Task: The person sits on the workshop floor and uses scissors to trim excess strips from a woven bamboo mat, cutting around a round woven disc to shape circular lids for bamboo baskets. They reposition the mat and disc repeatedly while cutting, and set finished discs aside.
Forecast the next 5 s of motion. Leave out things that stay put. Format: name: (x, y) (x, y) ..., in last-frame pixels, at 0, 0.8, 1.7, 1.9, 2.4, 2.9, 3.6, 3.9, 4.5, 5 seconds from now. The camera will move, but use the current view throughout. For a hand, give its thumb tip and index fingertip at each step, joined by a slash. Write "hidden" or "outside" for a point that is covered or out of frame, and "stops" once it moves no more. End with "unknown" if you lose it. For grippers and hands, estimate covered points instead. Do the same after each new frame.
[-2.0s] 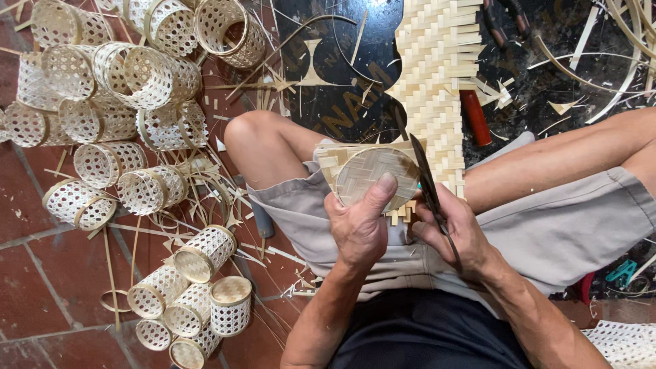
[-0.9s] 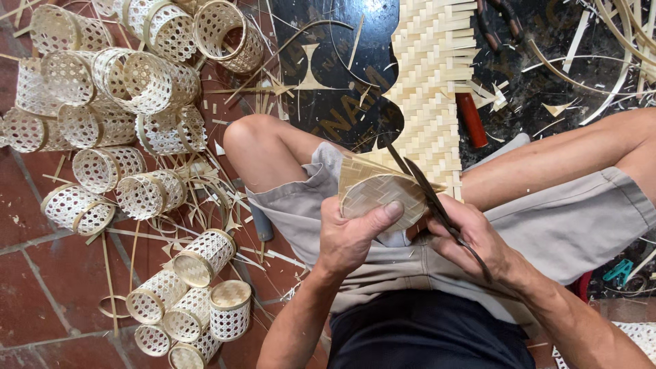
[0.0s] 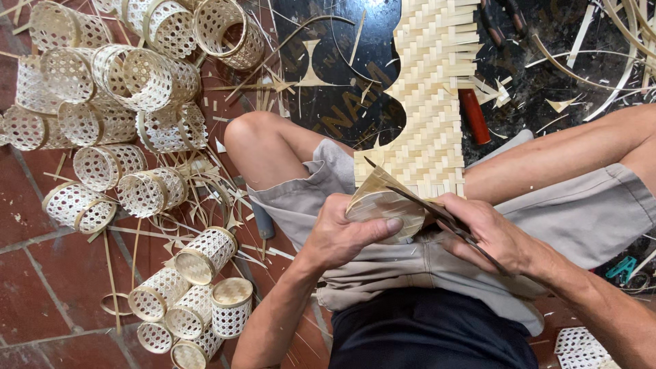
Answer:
large dark metal scissors: (443, 214) (442, 216) (438, 211) (446, 204) (443, 142) (492, 145) (413, 202) (404, 186) (401, 195) (401, 189)
round woven bamboo template disc: (385, 215) (385, 223) (380, 232) (349, 209) (376, 181) (375, 156) (342, 156) (347, 163) (348, 170) (352, 182)
woven bamboo lid piece: (383, 205) (387, 214) (381, 225) (351, 200) (378, 172) (382, 152) (351, 152) (353, 160) (354, 166) (357, 177)
left hand: (395, 224)/(403, 213) (391, 234)/(394, 222) (382, 244)/(388, 217) (357, 221)/(363, 212) (378, 195)/(382, 184) (381, 160)/(378, 145) (349, 156)/(344, 140) (351, 163)/(347, 147) (352, 170)/(347, 153) (367, 177)/(361, 165)
right hand: (447, 240)/(432, 218) (458, 237)/(443, 215) (455, 236)/(453, 208) (469, 232)/(440, 181) (404, 188)/(415, 170) (401, 175)/(418, 161) (413, 235)/(394, 209) (390, 223)/(384, 203) (392, 236)/(376, 211) (391, 226)/(388, 213)

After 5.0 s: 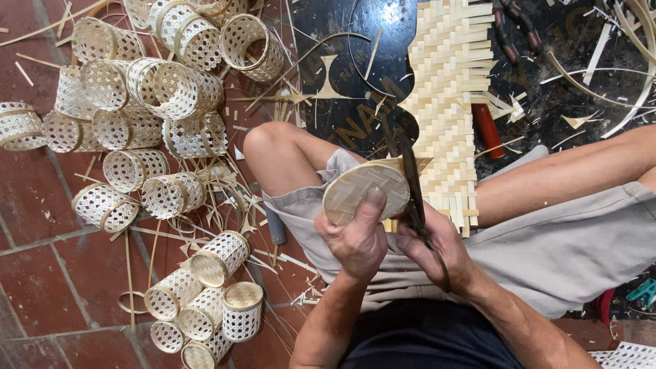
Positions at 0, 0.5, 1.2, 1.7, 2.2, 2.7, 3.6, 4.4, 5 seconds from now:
large dark metal scissors: (414, 203) (428, 213) (434, 216) (439, 217) (448, 214) (592, 224) (572, 214) stops
round woven bamboo template disc: (366, 195) (375, 197) (378, 205) (382, 213) (379, 217) (388, 188) (476, 191) (476, 210) (400, 201)
woven bamboo lid piece: (371, 191) (379, 194) (380, 204) (382, 212) (379, 217) (388, 188) (423, 134) hidden hidden
woven bamboo mat with scalloped edge: (444, 113) (444, 113) (444, 113) (444, 113) (444, 113) (444, 113) (444, 113) (440, 111) (344, 159)
left hand: (381, 191)/(375, 178) (384, 199)/(385, 181) (389, 207)/(393, 190) (395, 217)/(400, 199) (389, 221)/(395, 205) (375, 180)/(391, 175) (420, 107)/(406, 134) (383, 181)/(370, 167) (310, 229)/(307, 219)
right hand: (403, 240)/(400, 227) (408, 244)/(403, 215) (425, 247)/(418, 221) (439, 247)/(431, 229) (464, 238)/(445, 222) (582, 252)/(627, 242) (498, 191)/(500, 174) (497, 210)/(498, 194) (417, 194)/(414, 180)

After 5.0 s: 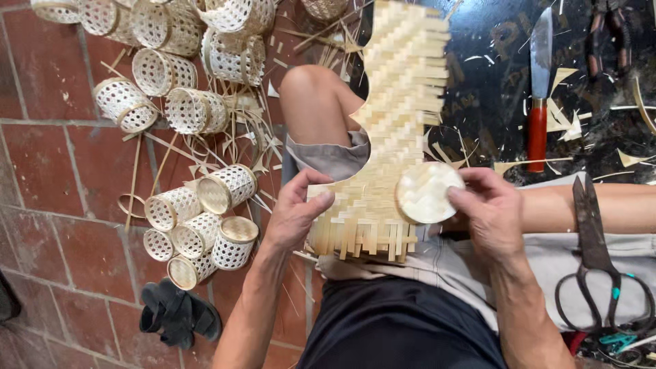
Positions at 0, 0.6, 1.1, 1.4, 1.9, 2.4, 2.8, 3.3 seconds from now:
round woven bamboo template disc: (429, 193) (547, 171) (537, 156) (532, 123) (357, 164) stops
woven bamboo mat with scalloped edge: (395, 133) (418, 65) (443, 161) (416, 162) (415, 167) (419, 170) (413, 170) (408, 172)
left hand: (331, 194)/(330, 183) (196, 73)/(265, 24) (336, 153)/(352, 118) (335, 153)/(359, 135) (318, 165)/(353, 146) (345, 173)/(358, 154) (349, 174)/(358, 159) (333, 180)/(343, 153)
right hand: (450, 191)/(451, 176) (580, 157)/(571, 138) (541, 133)/(531, 128) (525, 98)/(523, 94) (362, 146)/(364, 133) (354, 153)/(358, 140) (358, 191)/(369, 149) (356, 193)/(366, 148)

